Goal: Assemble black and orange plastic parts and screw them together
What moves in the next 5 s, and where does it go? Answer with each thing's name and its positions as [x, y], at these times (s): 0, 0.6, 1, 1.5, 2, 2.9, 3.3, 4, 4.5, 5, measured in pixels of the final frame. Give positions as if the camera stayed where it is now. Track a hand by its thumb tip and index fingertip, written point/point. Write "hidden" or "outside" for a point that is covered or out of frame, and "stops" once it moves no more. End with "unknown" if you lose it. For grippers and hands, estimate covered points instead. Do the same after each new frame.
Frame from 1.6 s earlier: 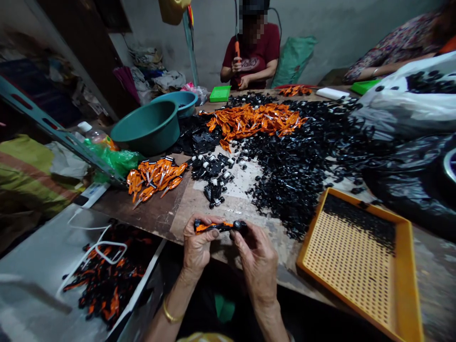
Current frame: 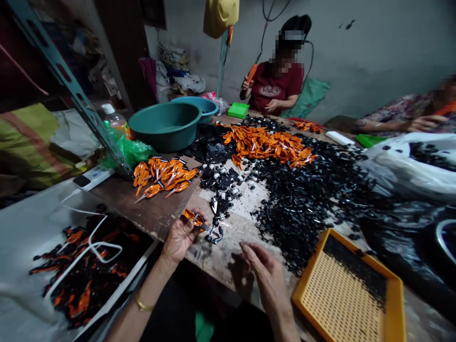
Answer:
orange and black toy car body: [199, 223] [196, 225] [196, 224] [214, 236] [227, 238] [226, 239] [224, 240] [228, 238] [225, 234] [228, 238]
black wheeled toy car chassis: [224, 203] [226, 200] [237, 241] [234, 247] [235, 247] [234, 246] [232, 247] [235, 246] [232, 241] [235, 245]
left hand: [196, 222]/[198, 213] [190, 223]/[194, 213] [188, 222]/[193, 213] [217, 241]/[219, 229] [235, 250]/[239, 234] [230, 248]/[236, 237] [231, 247]/[236, 234] [234, 250]/[237, 233] [232, 247]/[233, 229] [236, 247]/[238, 232]
right hand: [244, 246]/[240, 247] [229, 199]/[233, 197] [241, 253]/[238, 250] [243, 262]/[243, 243] [241, 260]/[240, 241] [241, 260]/[234, 242] [241, 262]/[236, 240] [243, 261]/[240, 243] [239, 256]/[232, 236] [242, 260]/[238, 241]

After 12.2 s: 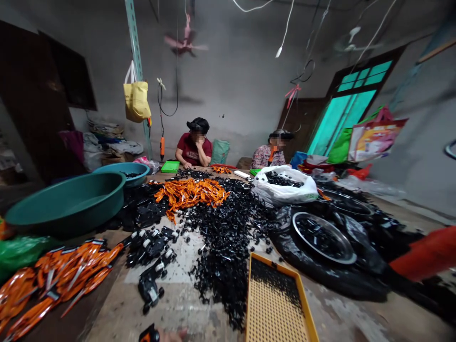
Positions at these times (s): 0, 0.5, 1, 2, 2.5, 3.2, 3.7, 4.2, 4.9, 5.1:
orange electric screwdriver: [426, 254] [426, 254] outside outside outside outside outside outside outside outside

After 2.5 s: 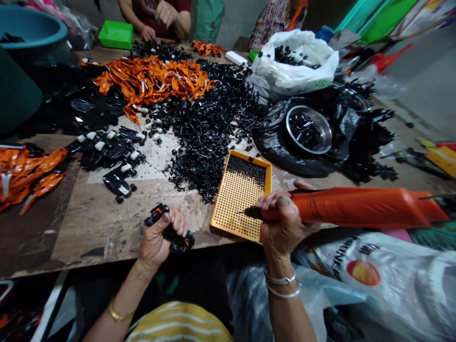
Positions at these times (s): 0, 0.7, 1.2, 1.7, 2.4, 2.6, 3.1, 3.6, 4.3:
orange electric screwdriver: [349, 208] [348, 208] [298, 236] [277, 224] [278, 233] [288, 210] [345, 214] [346, 213] [337, 213]
left hand: [171, 212]/[173, 225] [175, 205]/[177, 218] [175, 201]/[176, 209] [175, 202]/[178, 212] [175, 203]/[179, 213] [177, 204]/[178, 213] [169, 207]/[171, 221] [171, 207]/[173, 219] [177, 203]/[179, 214]
right hand: [281, 195]/[294, 190] [279, 196]/[297, 189] [258, 232]/[265, 224] [209, 218]/[209, 226] [198, 228]/[198, 239] [224, 216]/[235, 206] [282, 200]/[303, 192] [277, 197]/[297, 190] [272, 196]/[291, 189]

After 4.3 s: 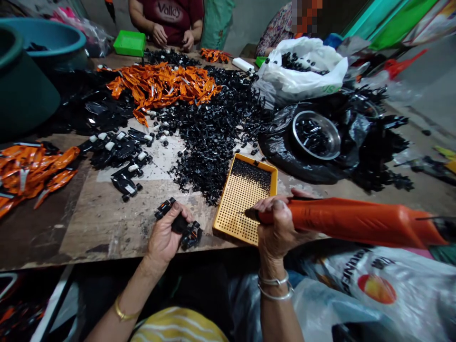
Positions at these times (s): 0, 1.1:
orange electric screwdriver: [346, 220] [292, 256]
right hand: [277, 199]/[297, 193] [246, 239]/[261, 223]

